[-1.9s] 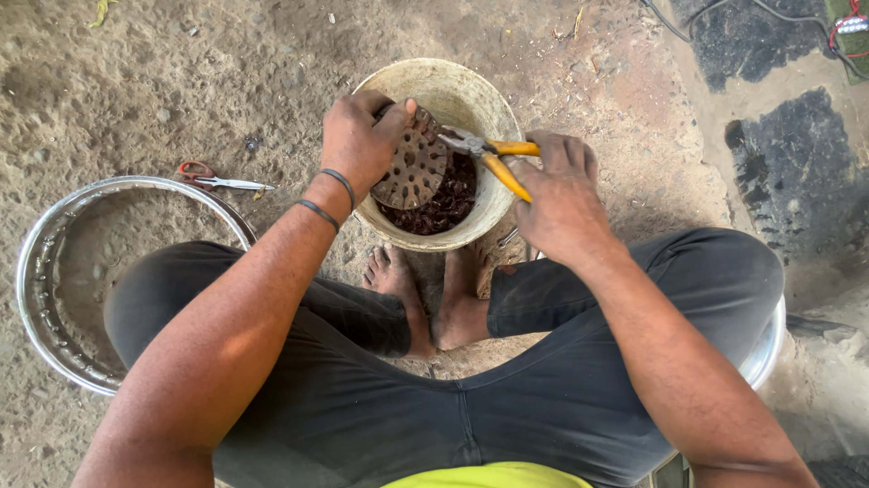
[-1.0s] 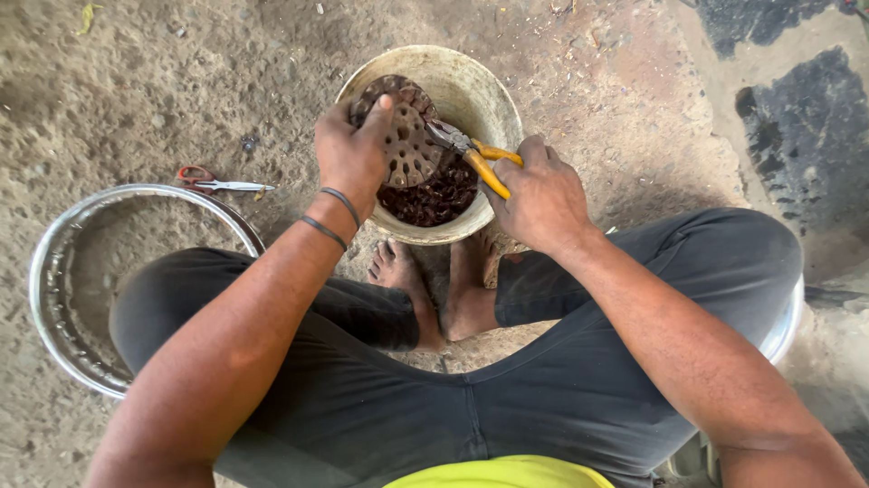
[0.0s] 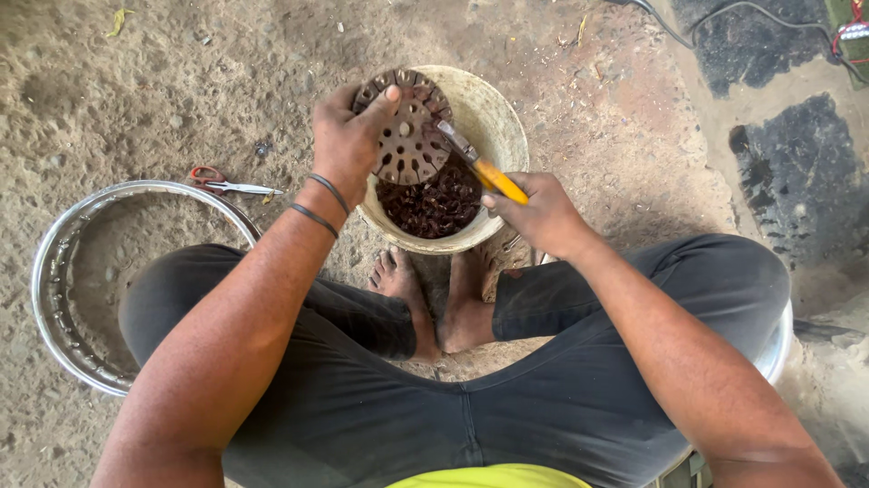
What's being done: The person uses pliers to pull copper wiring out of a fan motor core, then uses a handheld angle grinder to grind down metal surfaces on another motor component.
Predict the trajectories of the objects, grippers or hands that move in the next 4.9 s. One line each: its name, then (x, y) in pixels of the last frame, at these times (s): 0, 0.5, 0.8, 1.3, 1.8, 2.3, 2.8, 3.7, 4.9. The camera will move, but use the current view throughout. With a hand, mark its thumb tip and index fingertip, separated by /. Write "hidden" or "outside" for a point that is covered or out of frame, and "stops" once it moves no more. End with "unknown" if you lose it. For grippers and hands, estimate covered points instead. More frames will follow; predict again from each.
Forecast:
round slotted metal fan motor core: (405, 126) (383, 124) (396, 135) (424, 164) (429, 133) (406, 150) (385, 128) (431, 148) (426, 134)
yellow-handled pliers: (481, 165) (493, 167) (501, 161) (483, 176) (482, 174) (492, 172) (491, 172) (484, 174) (476, 175)
left hand: (394, 91)/(391, 102) (376, 93)/(369, 100) (395, 105)/(388, 111) (436, 147)/(417, 149) (447, 142)/(412, 121) (407, 113)/(389, 121) (370, 79)/(361, 106) (442, 146)/(420, 148) (435, 136)/(417, 137)
right hand: (483, 204)/(491, 210) (503, 206)/(512, 184) (522, 208)/(526, 176) (497, 218)/(504, 189) (486, 214)/(497, 196) (499, 211)/(513, 202) (506, 213)/(518, 209) (494, 219)/(507, 191) (484, 215)/(496, 192)

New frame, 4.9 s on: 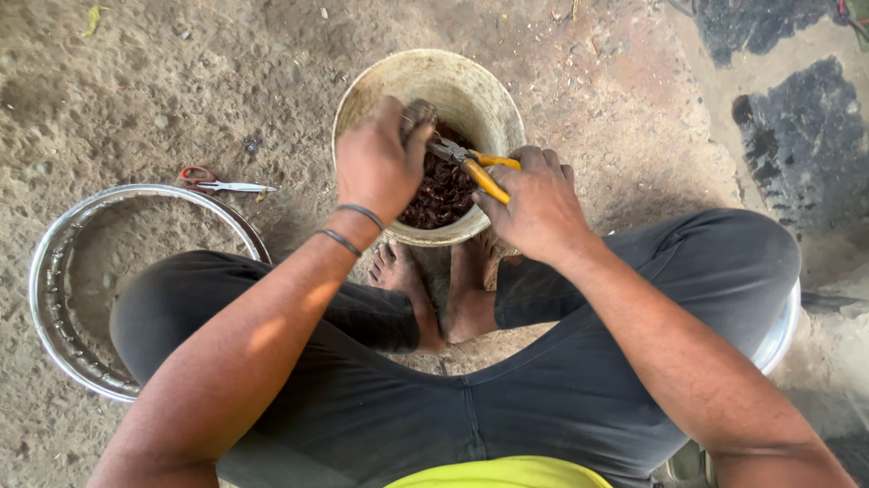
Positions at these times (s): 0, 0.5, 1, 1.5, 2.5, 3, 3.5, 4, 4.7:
round slotted metal fan motor core: (417, 119) (402, 146) (402, 130) (395, 128) (406, 148) (352, 109) (409, 153) (414, 140) (403, 140)
yellow-handled pliers: (471, 160) (470, 156) (482, 160) (483, 166) (481, 150) (469, 176) (493, 149) (470, 169) (477, 148)
left hand: (427, 121)/(408, 123) (380, 106)/(378, 120) (411, 109)/(384, 105) (394, 98)/(379, 96) (406, 105)/(389, 128) (329, 65)/(320, 83) (407, 111)/(388, 135) (427, 135)/(406, 143) (372, 104)/(378, 117)
right hand: (481, 201)/(493, 176) (482, 197)/(496, 171) (490, 194)/(493, 205) (498, 201)/(500, 202) (499, 199)/(506, 167) (490, 214)/(501, 186) (514, 196)/(519, 165) (487, 212)/(495, 185) (493, 187)/(511, 166)

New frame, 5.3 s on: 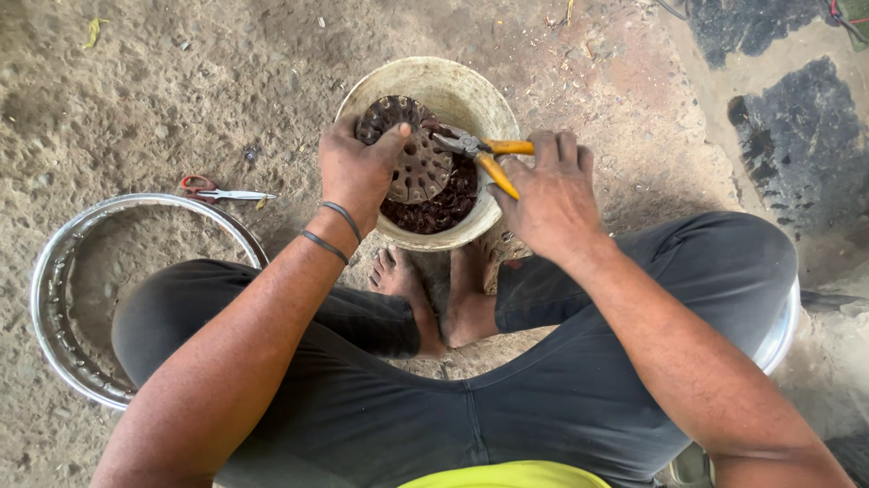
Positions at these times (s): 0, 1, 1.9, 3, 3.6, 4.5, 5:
round slotted metal fan motor core: (409, 149) (372, 109) (408, 124) (396, 137) (370, 110) (389, 115) (403, 136)
yellow-handled pliers: (483, 150) (488, 179) (443, 206) (444, 193) (484, 172) (486, 164) (477, 159)
left hand: (406, 125)/(392, 126) (360, 85)/(349, 86) (398, 104)/(385, 113) (386, 117)/(376, 127) (342, 88)/(338, 99) (364, 90)/(351, 117) (383, 99)/(378, 122)
right hand: (491, 199)/(509, 172) (506, 212)/(525, 211) (466, 226)/(455, 234) (462, 234)/(469, 204) (504, 212)/(515, 187) (510, 208)/(518, 178) (518, 199)/(516, 177)

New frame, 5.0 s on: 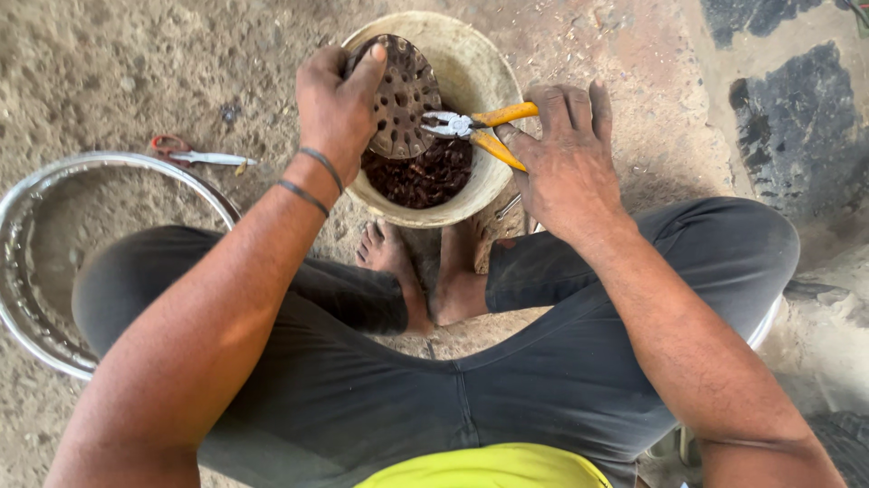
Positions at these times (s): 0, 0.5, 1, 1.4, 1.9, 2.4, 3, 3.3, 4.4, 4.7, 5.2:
round slotted metal fan motor core: (396, 98) (388, 102) (355, 57) (365, 54) (378, 71) (400, 97) (463, 164) (473, 154) (420, 118) stops
yellow-handled pliers: (475, 127) (464, 148) (488, 152) (493, 147) (486, 152) (517, 105) (508, 94) (526, 91) (491, 121) (472, 131) (464, 133)
left hand: (376, 55)/(369, 81) (360, 47)/(363, 72) (327, 3)/(311, 23) (317, 2)/(321, 38) (335, 16)/(336, 53) (344, 11)/(344, 75) (402, 67)/(389, 96) (408, 92)/(388, 54) (371, 48)/(439, 44) (382, 55)/(438, 40) (398, 68)/(429, 47)
right hand: (517, 173)/(515, 149) (484, 185)/(506, 168) (501, 192)/(513, 172) (515, 188)/(525, 161) (498, 190)/(509, 170) (509, 152)/(514, 154) (493, 154)/(492, 147) (504, 142)/(503, 134) (496, 173)/(499, 153) (483, 182)/(486, 165) (472, 183)/(487, 186)

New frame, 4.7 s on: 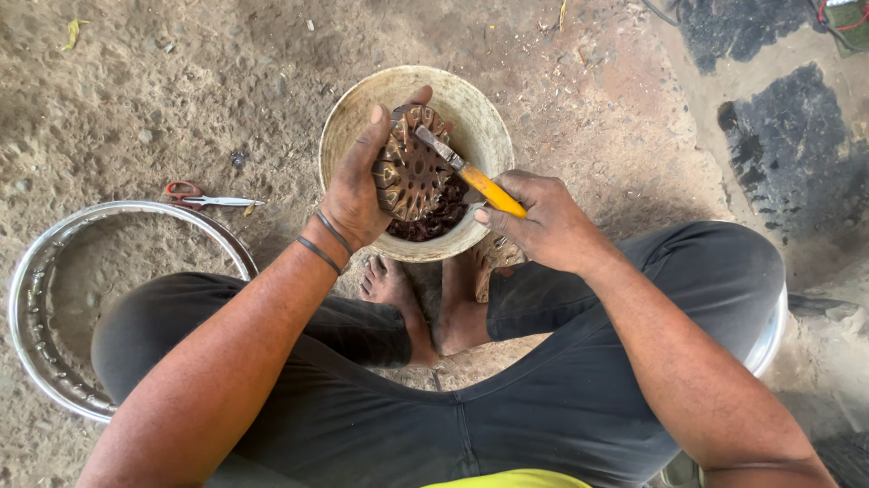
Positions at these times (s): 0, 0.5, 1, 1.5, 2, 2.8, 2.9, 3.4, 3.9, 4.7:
round slotted metal fan motor core: (413, 163) (411, 165) (352, 115) (377, 136) (362, 122) (379, 150) (381, 153) (358, 124) (363, 123) (331, 104)
yellow-handled pliers: (464, 169) (457, 171) (477, 181) (459, 174) (472, 179) (454, 185) (454, 191) (487, 173) (454, 196) (483, 170)
left hand: (376, 109)/(428, 91) (392, 119)/(421, 96) (261, 71)/(356, 37) (299, 73)/(389, 61) (279, 68)/(366, 48) (307, 64)/(406, 90) (316, 71)/(407, 98) (283, 61)/(367, 52) (290, 79)/(372, 49) (230, 65)/(340, 23)
right hand: (476, 217)/(480, 200) (467, 217)/(482, 219) (492, 221)/(506, 202) (487, 220)/(484, 184) (491, 209)/(505, 190) (494, 220)/(500, 193) (485, 223)/(497, 201) (494, 209)/(502, 191) (470, 232)/(484, 231) (494, 207)/(512, 196)

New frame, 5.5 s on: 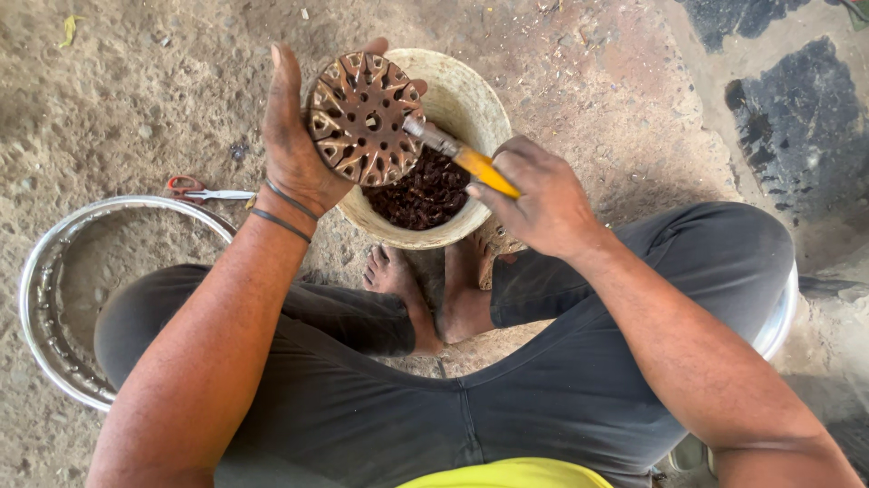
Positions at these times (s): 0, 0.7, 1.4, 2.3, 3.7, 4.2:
round slotted metal fan motor core: (367, 119) (436, 98) (424, 59) (389, 179) hidden outside
yellow-handled pliers: (462, 155) (473, 103) outside (478, 89) outside outside
left hand: (271, 61)/(382, 46) (373, 49)/(404, 68) (380, 75)/(386, 71) (368, 133)/(366, 152) unknown
right hand: (470, 191)/(495, 186) (458, 151)/(481, 135) (503, 47)/(501, 43) (469, 113)/(478, 142) outside outside

